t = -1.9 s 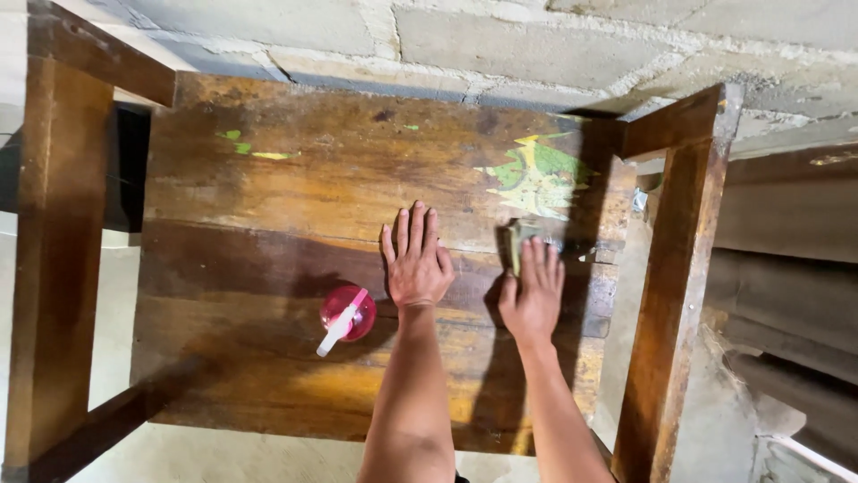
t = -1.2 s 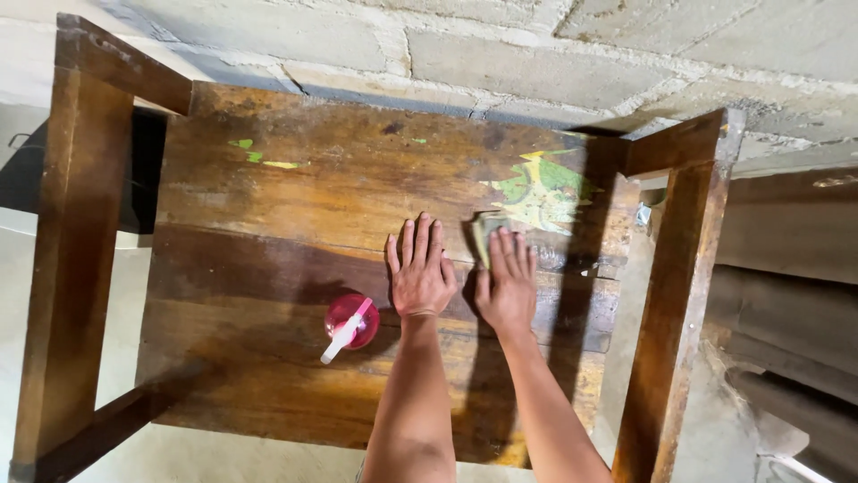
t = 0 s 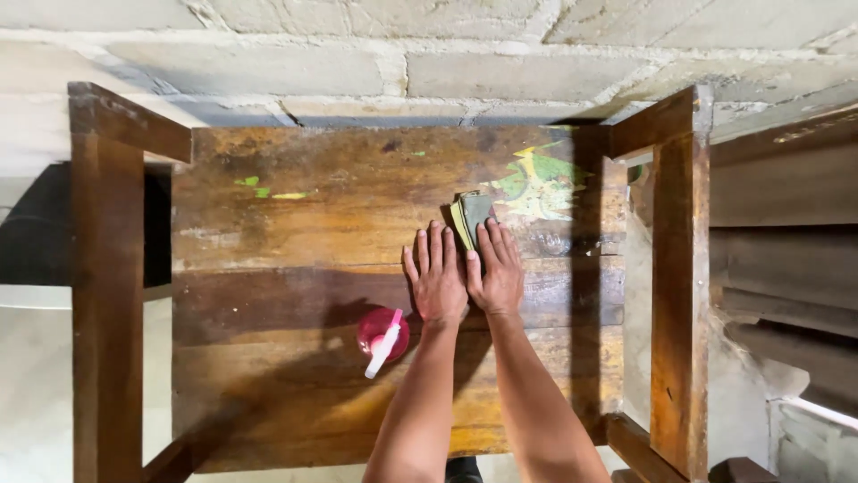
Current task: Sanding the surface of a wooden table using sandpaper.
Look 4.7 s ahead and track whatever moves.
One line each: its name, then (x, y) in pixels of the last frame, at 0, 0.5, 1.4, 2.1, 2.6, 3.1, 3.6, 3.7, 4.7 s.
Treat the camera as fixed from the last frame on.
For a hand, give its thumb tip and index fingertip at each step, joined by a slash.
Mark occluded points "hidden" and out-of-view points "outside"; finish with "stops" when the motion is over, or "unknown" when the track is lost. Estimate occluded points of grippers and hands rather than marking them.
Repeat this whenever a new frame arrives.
folded green-gray sandpaper: (476, 228) (473, 227) (452, 198) (435, 219) (432, 204) (476, 186) (482, 212) (481, 194) (448, 208)
left hand: (464, 255)/(447, 228) (420, 260)/(413, 227) (406, 249)/(396, 218) stops
right hand: (473, 250)/(482, 224) (460, 249)/(479, 221) (442, 213)/(455, 184) (427, 239)/(440, 206) (425, 218)/(437, 188) (462, 199)/(479, 175) (467, 231)/(478, 202) (464, 211)/(480, 184) (438, 226)/(450, 195)

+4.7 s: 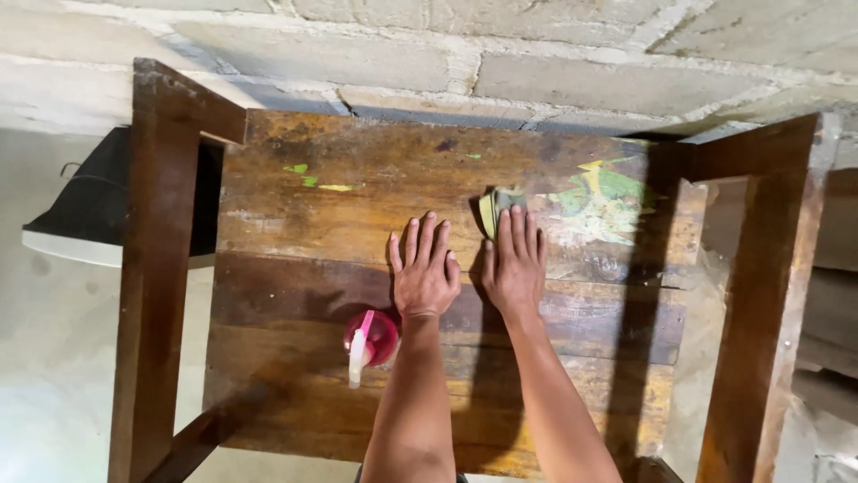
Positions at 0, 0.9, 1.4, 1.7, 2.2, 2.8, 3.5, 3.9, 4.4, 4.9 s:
folded green-gray sandpaper: (504, 224) (541, 223) (505, 236) (542, 205) (538, 233) (494, 232) (481, 233) (549, 212) (490, 235) (537, 197)
right hand: (491, 242)/(508, 211) (520, 238)/(538, 211) (490, 253)/(506, 223) (523, 217)/(549, 192) (518, 251)/(537, 222) (483, 250)/(498, 219) (470, 254)/(484, 221) (527, 224)/(552, 199) (476, 258)/(491, 223) (518, 207)/(547, 183)

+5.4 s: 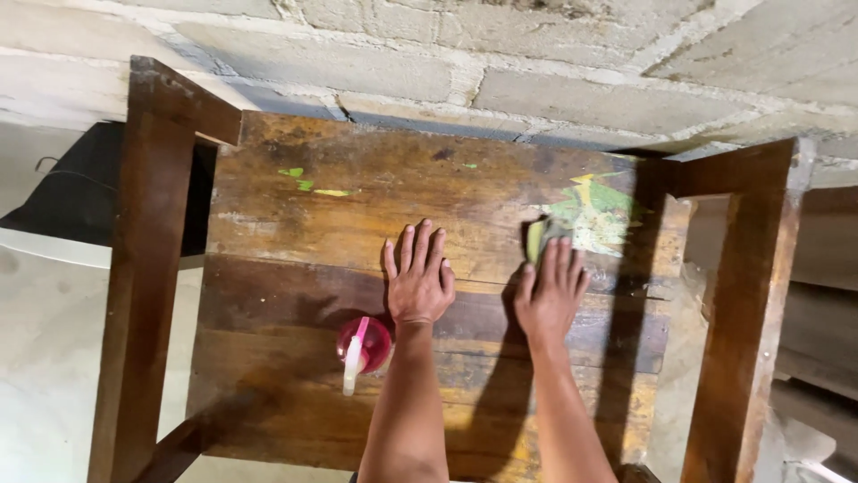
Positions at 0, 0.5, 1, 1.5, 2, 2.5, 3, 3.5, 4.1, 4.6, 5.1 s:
folded green-gray sandpaper: (548, 251) (502, 229) (502, 229) (502, 229) (525, 172) (530, 188) (491, 194) (528, 189) (513, 203) (511, 223) (504, 205)
left hand: (443, 264)/(440, 231) (445, 263)/(441, 229) (445, 262)/(441, 229) (484, 251)/(479, 213) (547, 200)/(557, 167) (548, 214)/(565, 171) (526, 187)/(492, 150) (547, 215)/(560, 162) (533, 222)/(546, 174) (530, 236)/(533, 192) (538, 214)/(522, 168)
right hand: (527, 267)/(549, 239) (518, 239)/(537, 210) (546, 247)/(570, 220) stops

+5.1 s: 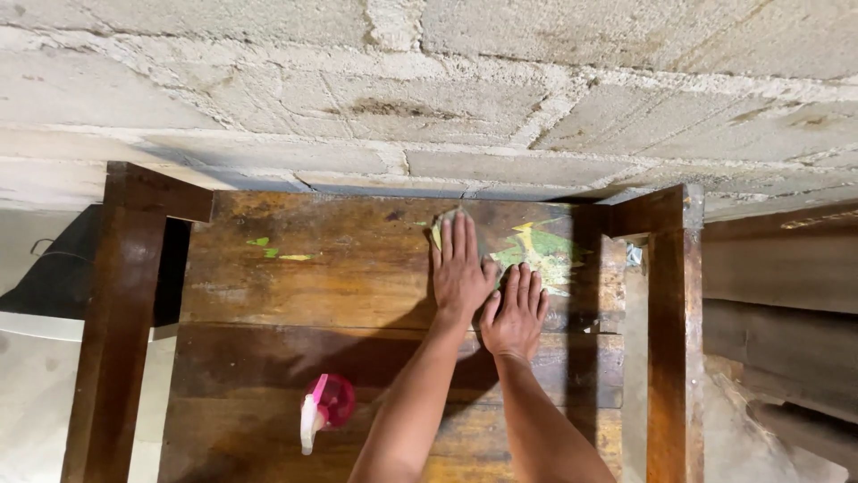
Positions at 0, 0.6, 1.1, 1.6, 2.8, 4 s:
folded green-gray sandpaper: (457, 252) (456, 244) (468, 265) (444, 267) (447, 252) (440, 253)
left hand: (487, 258)/(468, 218) (475, 255)/(481, 212) (485, 275)/(487, 235) (463, 274)/(451, 232) (465, 263)/(469, 218) (462, 260)/(457, 215)

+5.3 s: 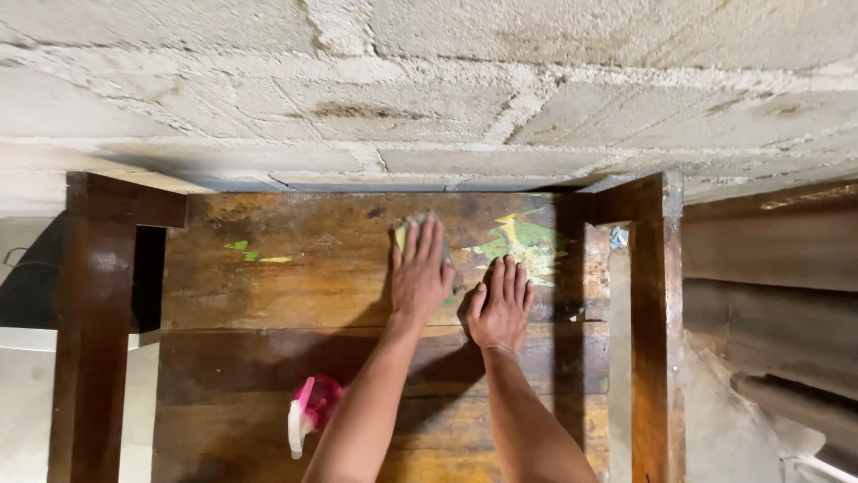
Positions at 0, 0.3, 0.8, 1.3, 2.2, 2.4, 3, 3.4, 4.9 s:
folded green-gray sandpaper: (424, 259) (446, 255) (435, 274) (415, 254) (405, 266) (437, 284) (419, 287) (427, 258) (433, 287)
left hand: (445, 258)/(435, 222) (464, 259)/(472, 219) (456, 271)/(450, 234) (439, 250)/(428, 212) (423, 258)/(406, 227) (456, 284)/(449, 246) (441, 284)/(418, 250) (451, 256)/(443, 216) (453, 289)/(451, 250)

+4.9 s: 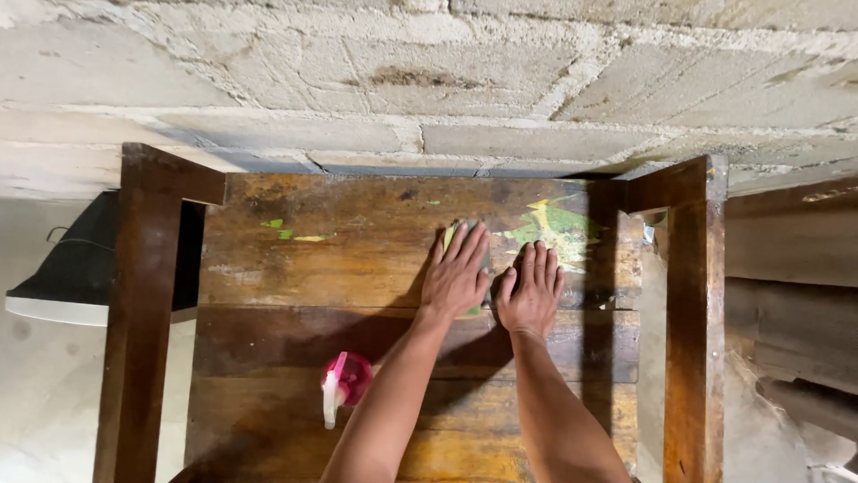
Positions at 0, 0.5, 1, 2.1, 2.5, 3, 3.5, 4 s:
folded green-gray sandpaper: (463, 266) (431, 279) (470, 279) (436, 279) (469, 293) (440, 298) (446, 273) (446, 308)
left hand: (483, 269)/(482, 230) (452, 276)/(432, 240) (485, 279)/(483, 240) (454, 277)/(441, 239) (488, 292)/(482, 253) (457, 292)/(434, 259) (470, 265)/(461, 228) (468, 296)/(445, 264)

